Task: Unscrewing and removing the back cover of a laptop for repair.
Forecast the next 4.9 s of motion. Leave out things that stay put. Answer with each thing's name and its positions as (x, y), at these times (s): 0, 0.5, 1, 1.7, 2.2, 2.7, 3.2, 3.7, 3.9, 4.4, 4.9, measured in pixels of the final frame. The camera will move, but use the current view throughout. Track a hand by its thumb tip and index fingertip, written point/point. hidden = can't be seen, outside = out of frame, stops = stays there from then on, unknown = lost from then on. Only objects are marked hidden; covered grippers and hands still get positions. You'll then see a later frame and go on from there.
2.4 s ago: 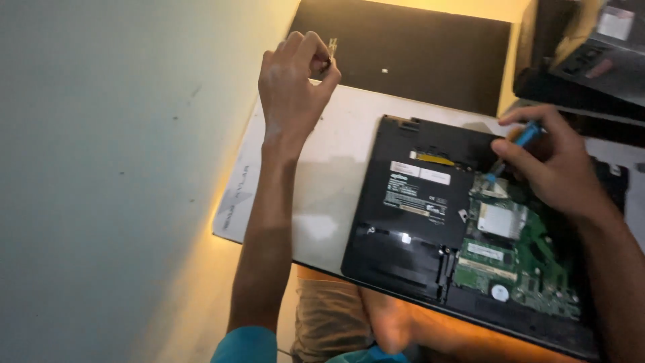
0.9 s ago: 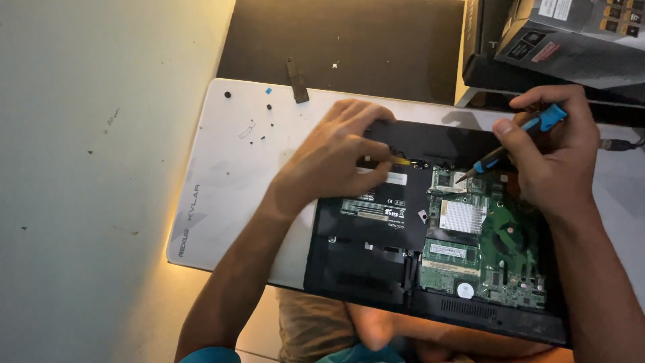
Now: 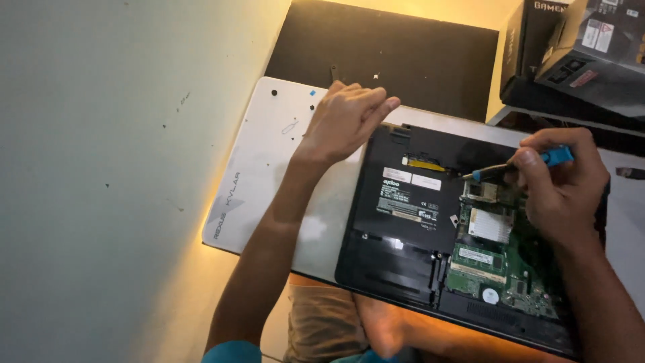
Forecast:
blue and black screwdriver: (514, 165) (413, 102) (387, 101) (395, 104) (387, 108) (398, 87) (378, 101) (374, 111) (373, 109) (375, 101) (373, 98)
left hand: (396, 102)/(369, 117) (384, 102)/(368, 118) (380, 103)/(367, 117) (379, 103)/(368, 119) (374, 93)/(362, 110) (351, 75)/(359, 129) (354, 72)/(350, 126) (356, 80)/(350, 121) (356, 83)/(362, 119) (347, 78)/(361, 127) (367, 91)/(366, 118)
right hand: (524, 149)/(532, 147) (407, 88)/(420, 87) (375, 109)/(385, 97) (372, 98)/(427, 106) (383, 111)/(402, 97) (389, 79)/(400, 76) (367, 95)/(382, 90) (369, 100)/(394, 112) (366, 104)/(371, 108) (369, 101)/(375, 99) (364, 105)/(367, 92)

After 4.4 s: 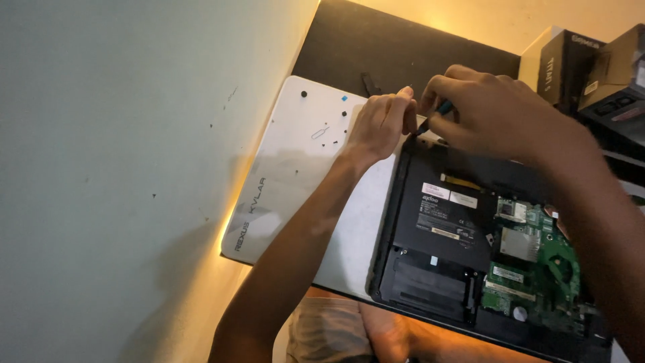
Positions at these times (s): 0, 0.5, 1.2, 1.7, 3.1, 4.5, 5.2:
left hand: (408, 90)/(411, 141) (423, 105)/(413, 131) (420, 103)/(409, 129) (425, 104)/(409, 130) (418, 107)/(407, 134) (420, 98)/(410, 131) (419, 84)/(412, 133)
right hand: (431, 117)/(430, 114) (431, 121)/(429, 107) (428, 113)/(431, 101) (442, 115)/(424, 93) (433, 109)/(424, 91) (432, 104)/(445, 101) (425, 101)/(439, 96)

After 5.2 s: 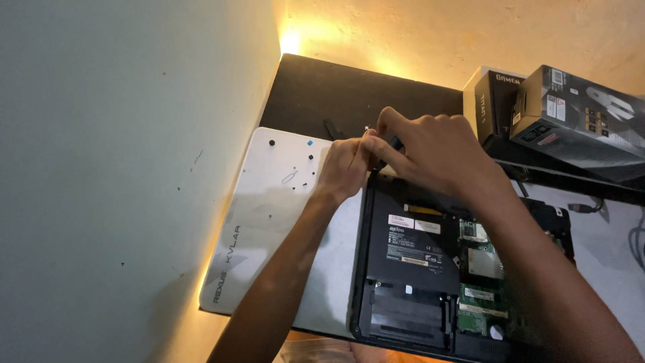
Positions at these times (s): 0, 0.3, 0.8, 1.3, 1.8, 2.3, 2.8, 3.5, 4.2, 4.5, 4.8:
blue and black screwdriver: (389, 153) (389, 151) (391, 153) (415, 146) (456, 189) (590, 213) (612, 199) (608, 205) (587, 199) (578, 196) (581, 201)
left hand: (370, 128)/(372, 170) (372, 128)/(374, 171) (369, 125)/(376, 174) (371, 128)/(378, 174) (381, 135)/(377, 173) (478, 227)/(473, 191) (558, 229)/(553, 196) (553, 228)/(551, 202) (539, 220)/(534, 196) (534, 221)/(532, 198) (541, 227)/(544, 197)
right hand: (375, 143)/(388, 137) (379, 141)/(391, 137) (387, 144)/(390, 141) (422, 136)/(412, 125) (501, 182)/(485, 179) (613, 199)/(609, 190) (633, 191)/(632, 184) (598, 196)/(600, 188) (583, 178)/(585, 191) (586, 178)/(591, 199) (587, 189)/(581, 188)

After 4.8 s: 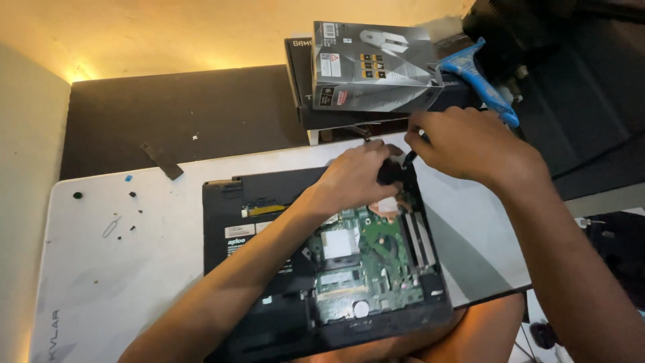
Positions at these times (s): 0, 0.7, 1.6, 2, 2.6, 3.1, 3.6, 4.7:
blue and black screwdriver: (414, 151) (420, 154) (442, 137) (436, 144) (425, 148) (420, 155) (419, 159) (425, 145)
left hand: (398, 186)/(400, 151) (402, 190)/(404, 161) (405, 191)/(409, 160) (405, 190)/(405, 160) (404, 191)/(405, 165) (404, 193)/(406, 163) (406, 167)/(394, 176) (410, 166)/(404, 161)
right hand: (411, 138)/(415, 136) (413, 150)/(411, 143) (440, 129)/(442, 123) (435, 140)/(436, 136) (421, 140)/(419, 142) (416, 148)/(430, 146) (414, 153)/(436, 163) (412, 140)/(438, 136)

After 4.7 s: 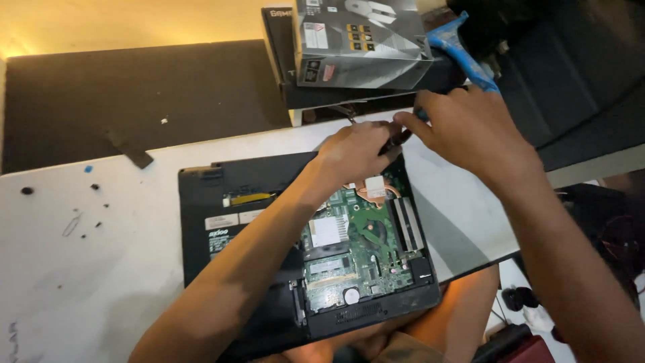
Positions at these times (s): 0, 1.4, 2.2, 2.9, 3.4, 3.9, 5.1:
left hand: (398, 148)/(391, 143) (398, 156)/(384, 139) (406, 173)/(389, 149) (403, 170)/(389, 146) (406, 173)/(392, 148) stops
right hand: (400, 121)/(425, 117) (405, 124)/(398, 101) (400, 126)/(410, 111) (417, 121)/(416, 111) (404, 126)/(408, 102) (410, 110)/(414, 114) (411, 118)/(416, 110)

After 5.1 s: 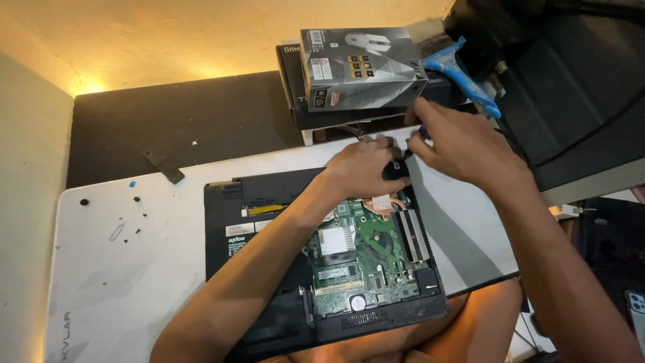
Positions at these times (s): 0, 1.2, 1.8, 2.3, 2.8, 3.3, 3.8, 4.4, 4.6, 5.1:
blue and black screwdriver: (416, 142) (415, 143) (416, 144) (422, 142) (431, 138) (420, 151) (421, 162) stops
gray computer mouse box: (362, 69) (362, 69) (362, 69) (362, 69) (362, 69) (362, 69) (362, 69) (361, 52) stops
left hand: (412, 183)/(394, 165) (410, 183)/(398, 160) (410, 182)/(397, 161) (407, 181)/(397, 161) (407, 178)/(399, 157) (412, 178)/(397, 161) (391, 129)/(421, 107) (383, 86)/(388, 43) (424, 127)/(458, 86) (375, 283)/(388, 235)
right hand: (411, 134)/(416, 127) (408, 133)/(411, 125) (411, 136)/(411, 131) (419, 131)/(424, 127) (435, 131)/(426, 121) (427, 148)/(421, 147) (420, 160)/(419, 156) (420, 165)/(415, 160) stops

